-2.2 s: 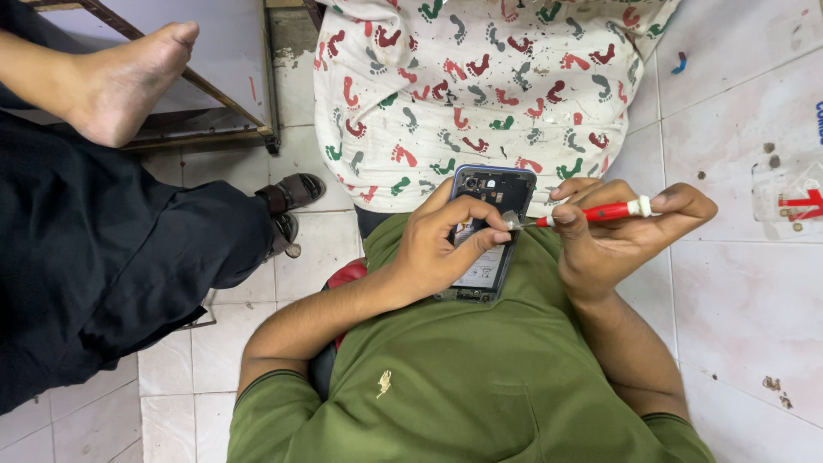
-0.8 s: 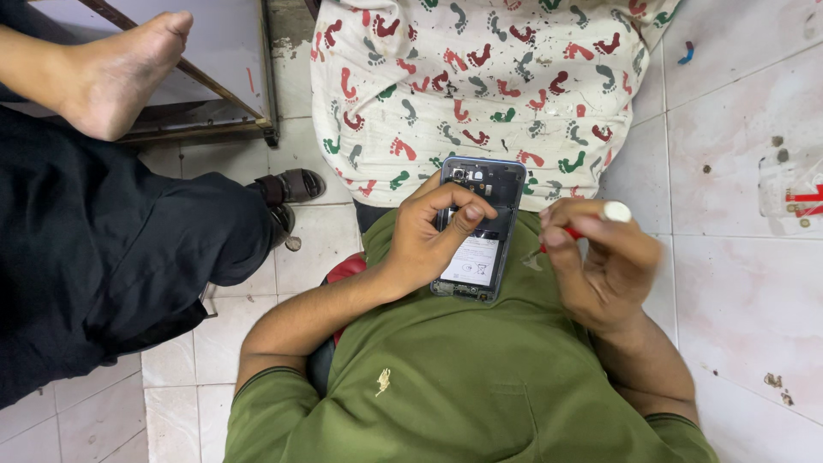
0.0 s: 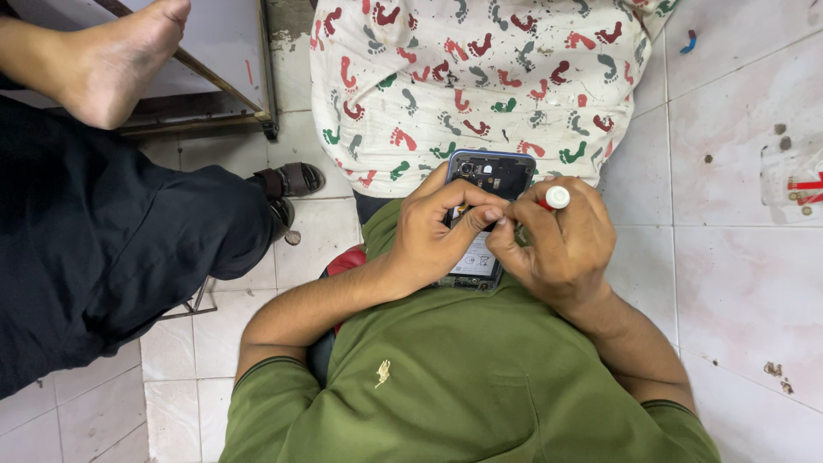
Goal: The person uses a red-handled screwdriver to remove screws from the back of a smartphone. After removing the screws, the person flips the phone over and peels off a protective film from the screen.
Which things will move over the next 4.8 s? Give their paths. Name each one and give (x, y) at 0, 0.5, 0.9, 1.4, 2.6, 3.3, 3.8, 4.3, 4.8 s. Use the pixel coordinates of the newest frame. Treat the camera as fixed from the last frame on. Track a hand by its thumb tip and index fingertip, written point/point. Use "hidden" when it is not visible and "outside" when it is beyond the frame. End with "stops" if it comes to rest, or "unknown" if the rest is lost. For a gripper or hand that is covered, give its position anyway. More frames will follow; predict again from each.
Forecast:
red-handled screwdriver: (550, 202) (555, 196) (556, 205) (555, 199) (560, 185) (600, 215) (581, 225) (589, 210) (591, 213)
left hand: (498, 213)/(497, 204) (496, 214)/(496, 206) (495, 212)/(492, 203) (495, 209)/(495, 200) (499, 217)/(498, 207) (488, 203)/(489, 205) (487, 202)/(488, 202) (486, 202)/(491, 201) (483, 202)/(470, 132)
right hand: (506, 207)/(518, 206) (508, 207)/(522, 206) (506, 211)/(515, 207) (513, 209)/(519, 208) (527, 225)/(541, 220) (586, 220)/(674, 226) (571, 223)/(635, 233) (578, 218)/(676, 215) (586, 211)/(652, 197)

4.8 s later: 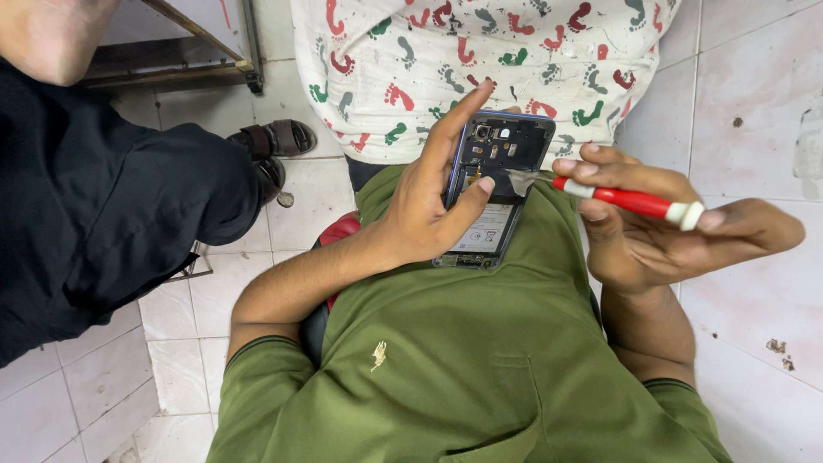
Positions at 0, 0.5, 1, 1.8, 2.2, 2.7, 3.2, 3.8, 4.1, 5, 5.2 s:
blue smartphone: (494, 189) (494, 192) (493, 190) (488, 182) (491, 183) (499, 189) (500, 189) (451, 144) (444, 128) (478, 109) (488, 113)
red-handled screwdriver: (615, 197) (578, 202) (612, 218) (518, 254) (494, 243) (688, 108) (614, 94) (483, 44) stops
clear printed protective film: hidden hidden hidden hidden hidden hidden hidden hidden (443, 128) (478, 112) (487, 117)
left hand: (487, 178)/(474, 96) (483, 170)/(471, 95) (496, 181)/(489, 95) (491, 172)/(489, 93) (490, 173)/(489, 94) (470, 192)/(492, 101) (439, 142)/(501, 105) (418, 106)/(462, 77) (434, 106)/(426, 78) (412, 120)/(443, 72) (423, 131)/(453, 78)
right hand: (606, 190)/(686, 175) (562, 201)/(565, 176) (586, 204)/(615, 194) (537, 249)/(577, 234) (509, 249)/(560, 228) (697, 114)/(765, 87) (614, 77)/(673, 39) (530, 128)/(532, 100) (476, 189)/(483, 129) (511, 207)/(536, 111) (497, 222)/(538, 118)

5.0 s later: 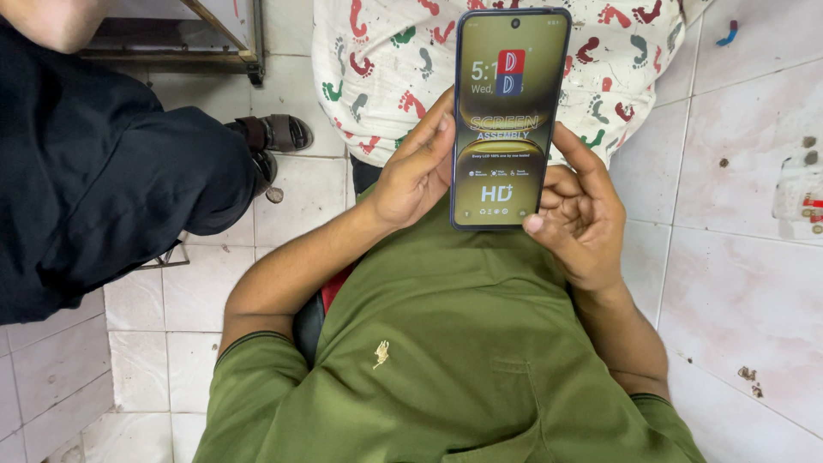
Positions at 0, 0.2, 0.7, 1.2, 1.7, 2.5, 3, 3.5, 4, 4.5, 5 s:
blue smartphone: (508, 120) (518, 124) (520, 129) (520, 124) (538, 158) (536, 168) (529, 147) (521, 141) (529, 152) (531, 153) (510, 125)
clear printed protective film: (508, 122) (517, 127) (518, 132) (518, 129) (535, 163) (533, 170) (527, 152) (519, 143) (527, 157) (529, 158) (504, 140)
left hand: (445, 122)/(474, 81) (455, 134)/(484, 88) (463, 130)/(493, 90) (460, 131)/(488, 89) (485, 163)/(515, 122) (487, 166)/(516, 124) (476, 145)/(503, 110) (465, 141)/(495, 101) (473, 154)/(502, 113) (476, 153)/(506, 113) (456, 121)/(481, 85)
right hand: (531, 214)/(561, 128) (516, 227)/(565, 134) (526, 207)/(568, 143) (500, 213)/(563, 139) (546, 151)/(619, 112) (554, 157)/(690, 91) (555, 206)/(591, 161) (495, 266)/(496, 237) (579, 177)/(609, 141) (578, 95)/(597, 89) (518, 159)/(530, 157)

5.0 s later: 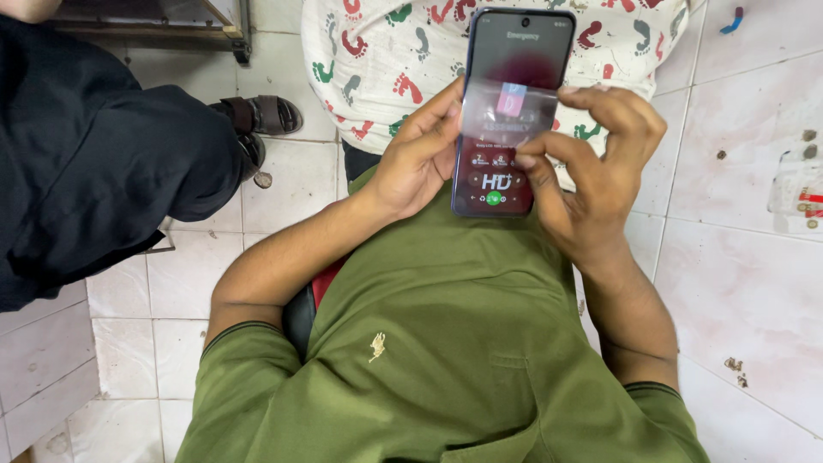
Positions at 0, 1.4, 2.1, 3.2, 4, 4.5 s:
blue smartphone: (512, 113) (464, 95) (460, 95) (462, 75) (453, 64) (474, 91)
clear printed protective film: (505, 129) (481, 218) (482, 227) (511, 188) (495, 207) (494, 237)
left hand: (455, 108)/(482, 70) (409, 71)/(443, 41) (408, 65)/(456, 46) (414, 79)/(429, 27) (397, 87)/(414, 39) (413, 92)/(445, 47)
right hand: (520, 149)/(533, 147) (518, 282)/(534, 285) (537, 288)/(556, 287) (553, 255)/(564, 250) (522, 294)/(535, 284) (526, 306)/(549, 298)

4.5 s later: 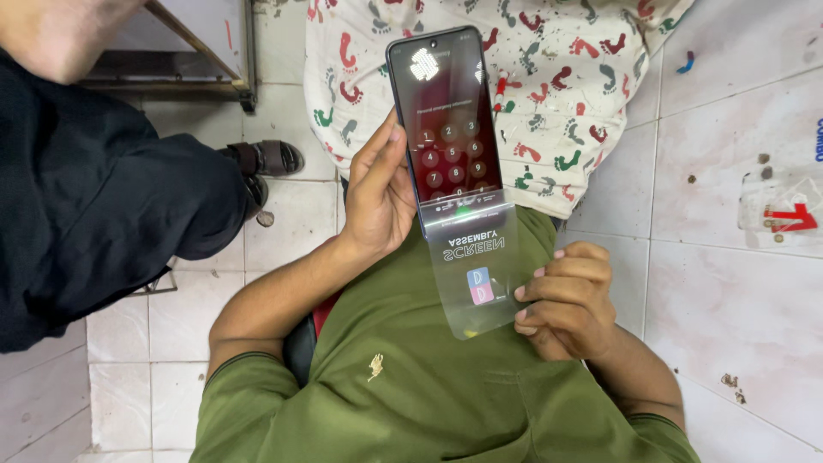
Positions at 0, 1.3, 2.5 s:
blue smartphone: (447, 129) (466, 165) (473, 164)
clear printed protective film: (473, 257) (466, 165) (473, 170)
left hand: (393, 132)/(420, 93) (383, 136)/(450, 121) (447, 184)/(457, 132)
right hand: (507, 320)/(527, 312) (508, 323)/(491, 274) (504, 222)/(521, 174)

